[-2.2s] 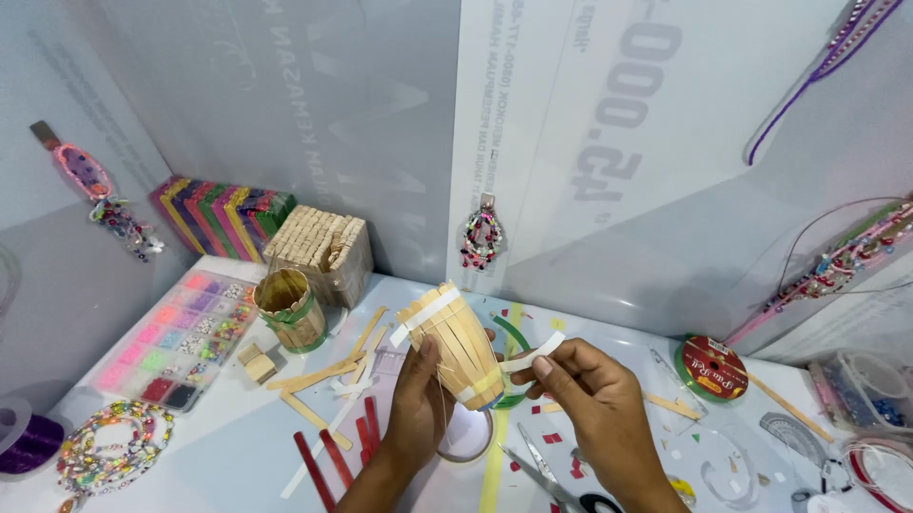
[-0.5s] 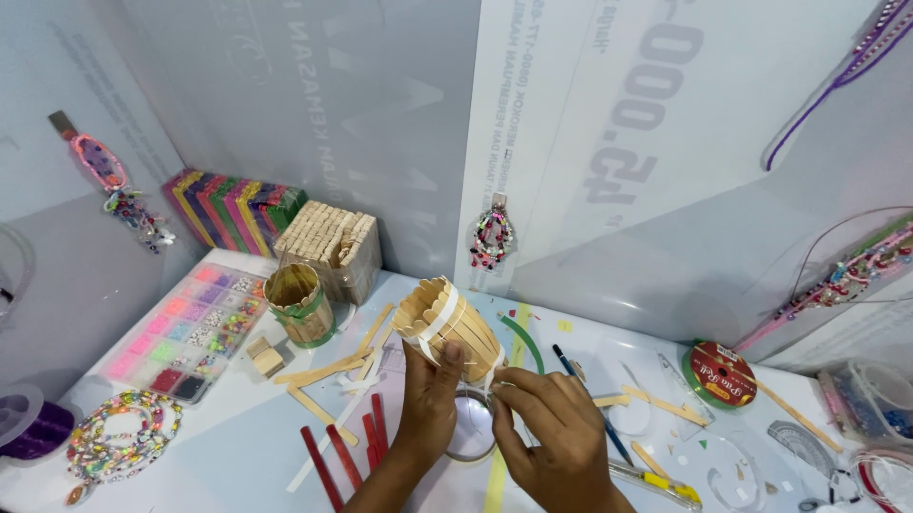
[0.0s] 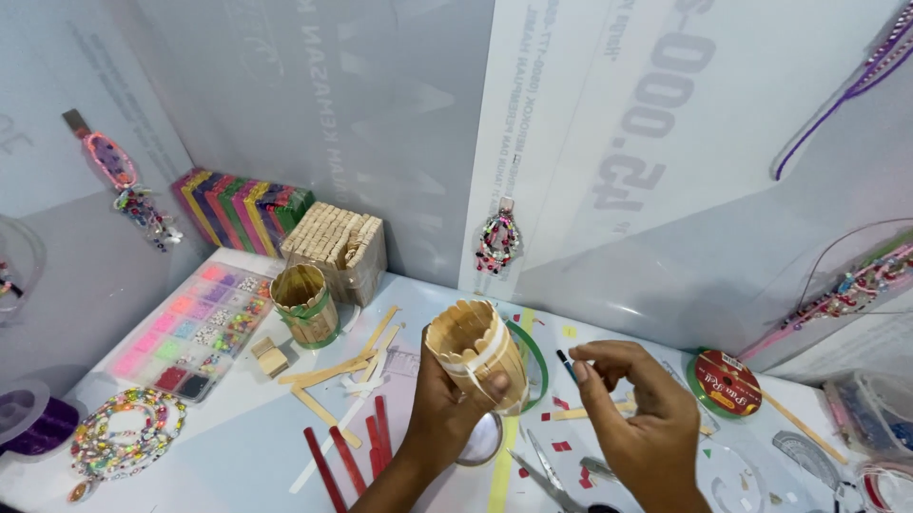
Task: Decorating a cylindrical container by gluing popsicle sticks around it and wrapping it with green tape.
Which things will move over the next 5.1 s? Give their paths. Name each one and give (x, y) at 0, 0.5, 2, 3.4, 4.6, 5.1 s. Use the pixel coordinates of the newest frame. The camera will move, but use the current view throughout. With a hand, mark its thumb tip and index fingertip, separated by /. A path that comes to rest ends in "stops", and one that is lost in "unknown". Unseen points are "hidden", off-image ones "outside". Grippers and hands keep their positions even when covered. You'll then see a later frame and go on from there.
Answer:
popsicle-stick container with white tape bands: (478, 356) (484, 358) (492, 349) (512, 364) (488, 363) (503, 378)
yellow utility knife: (687, 490) (687, 490) (687, 490) (687, 490) (608, 459) hidden
left hand: (505, 380)/(472, 322) (525, 386)/(496, 326) (497, 363)/(503, 321) (528, 379)/(521, 344) (481, 351)/(488, 319) (496, 365)/(502, 325)
right hand: (581, 368)/(577, 355) (516, 415)/(529, 392) (506, 399)/(507, 387) (548, 371)/(548, 373) (611, 475)/(608, 463) (604, 439)/(601, 431)

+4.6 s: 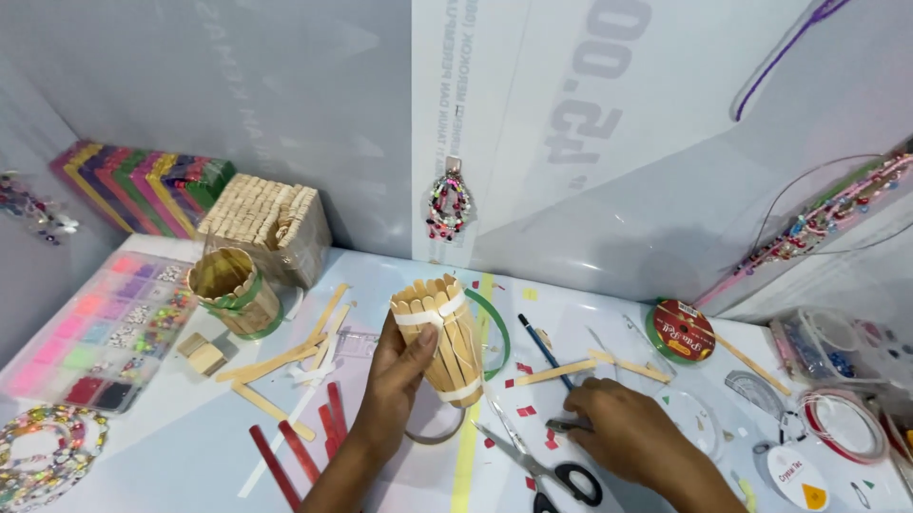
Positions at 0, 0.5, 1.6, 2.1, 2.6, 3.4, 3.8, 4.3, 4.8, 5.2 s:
popsicle-stick container with white tape bands: (441, 341) (457, 357) (471, 367) (472, 369) (477, 372) (478, 378) (470, 377) (479, 386) (478, 377) (458, 350)
yellow utility knife: (571, 425) hidden (546, 347) (547, 346) (549, 344) (543, 331) (596, 353) (587, 320) (597, 339) (576, 308)
left hand: (431, 330)/(439, 293) (447, 346)/(453, 299) (483, 373)/(485, 319) (484, 372)/(485, 321) (482, 371)/(490, 323) (475, 366)/(488, 325) (447, 352)/(480, 318) (462, 396)/(492, 332) (466, 373)/(487, 323) (453, 333)/(459, 303)
right hand: (575, 435)/(572, 423) (568, 402)/(564, 395) (500, 367)/(506, 363) (499, 368)/(505, 362) (501, 363)/(501, 364) (493, 338)/(489, 356) (576, 305)/(545, 305) (582, 328)/(552, 298) (581, 338)/(567, 341) (580, 322)/(553, 311)

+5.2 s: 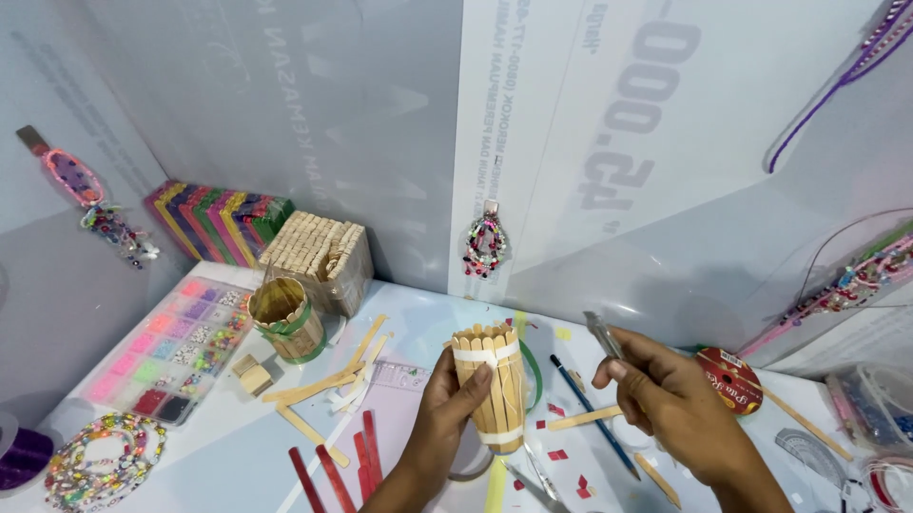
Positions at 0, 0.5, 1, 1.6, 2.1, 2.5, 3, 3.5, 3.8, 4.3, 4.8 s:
popsicle-stick container with white tape bands: (491, 385) (482, 381) (476, 379) (476, 370) (473, 371) (481, 377) (490, 388) (502, 395) stops
yellow utility knife: (609, 349) (584, 366) (567, 390) (525, 409) (518, 413) (551, 397) (593, 369) (610, 347) (610, 352) (596, 358) (589, 365)
left hand: (486, 367)/(493, 339) (486, 362)/(478, 341) (482, 359)/(465, 342) (494, 369)/(461, 345) (496, 371)/(463, 349) (479, 359)/(475, 345) (486, 365)/(488, 344) (499, 374)/(502, 342) stops
right hand: (613, 363)/(586, 351) (586, 396)/(565, 340) (516, 404)/(524, 367) (501, 409)/(514, 370) (509, 414)/(511, 365) (501, 395)/(512, 352) (600, 389)/(582, 355) (616, 368)/(598, 320) (621, 380)/(607, 320) (611, 381)/(591, 327) (602, 393)/(578, 348)

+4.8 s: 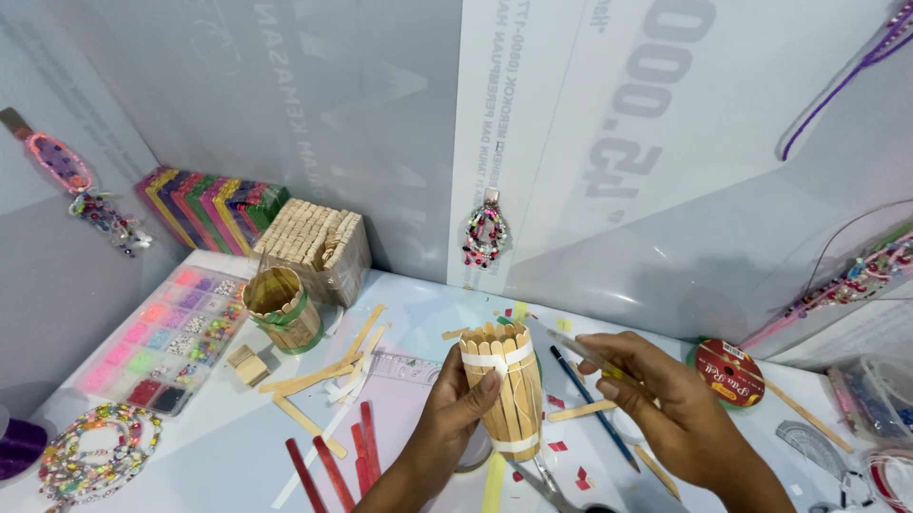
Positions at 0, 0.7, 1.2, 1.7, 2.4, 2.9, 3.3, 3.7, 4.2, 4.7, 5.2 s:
yellow utility knife: (592, 359) (541, 377) (533, 376) (534, 378) hidden hidden hidden hidden hidden hidden hidden
right hand: (605, 388)/(581, 342) (594, 387)/(552, 356) (581, 395)/(538, 362) (574, 402)/(540, 365) (576, 405)/(530, 365) (575, 408)/(529, 367) (574, 407)/(529, 365) (572, 407)/(528, 362) (561, 407)/(525, 357) stops

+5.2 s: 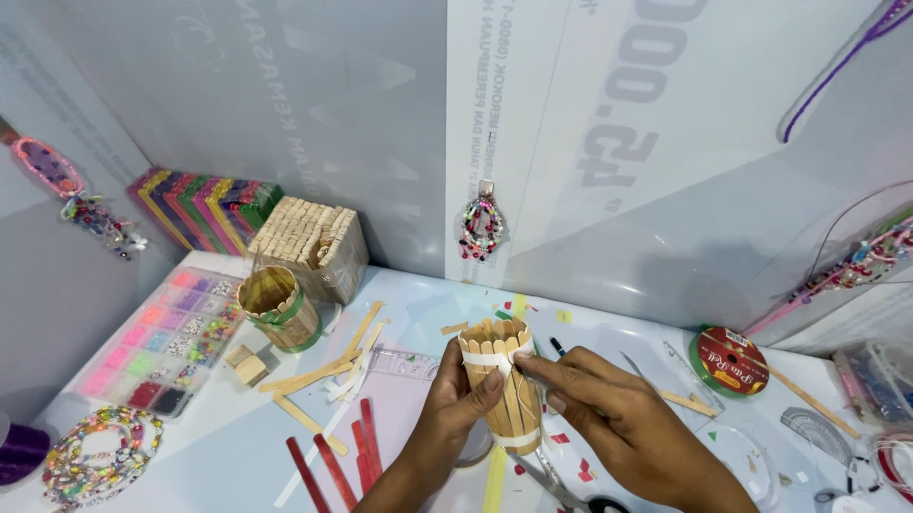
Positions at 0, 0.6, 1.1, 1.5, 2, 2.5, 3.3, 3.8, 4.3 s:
popsicle-stick container with white tape bands: (502, 386) (500, 383) (496, 381) (491, 399) (487, 388) (479, 381) (476, 369) stops
yellow utility knife: hidden hidden (575, 355) (582, 403) (581, 417) (580, 432) stops
left hand: (501, 374)/(500, 335) (501, 370)/(500, 336) (485, 371)/(495, 324) (460, 398)/(504, 320) (470, 383)/(506, 341) (465, 372)/(483, 316) (471, 416)/(476, 310) (473, 432)/(476, 311) (511, 420)/(468, 307)
right hand: (556, 400)/(520, 352) (556, 394)/(518, 348) (574, 366)/(544, 322) (548, 368)/(520, 332) (552, 391)/(536, 382) (555, 394)/(553, 396) (492, 412)/(507, 402) (502, 404)/(526, 405) (525, 394)/(530, 397)

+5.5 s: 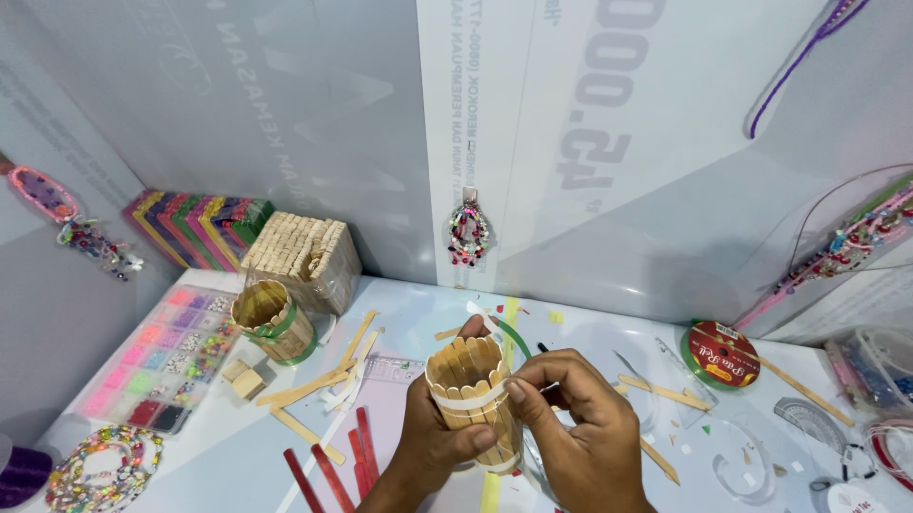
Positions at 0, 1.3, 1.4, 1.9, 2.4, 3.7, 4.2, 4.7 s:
popsicle-stick container with white tape bands: (475, 399) (479, 418) (485, 423) (485, 433) (493, 434) (495, 443) (473, 432) (480, 432)
left hand: (491, 431)/(474, 323) (489, 449)/(492, 330) (490, 451)/(501, 341) (490, 459)/(523, 376) (504, 452)/(523, 352) (490, 459)/(525, 392) (453, 440)/(512, 381) (472, 439)/(520, 374)
right hand: (514, 386)/(518, 390) (541, 376)/(534, 358) (540, 394)/(526, 364) (521, 401)/(512, 406) (495, 417)/(516, 420) (520, 419)/(511, 432) (539, 381)/(508, 374) (545, 397)/(548, 402)

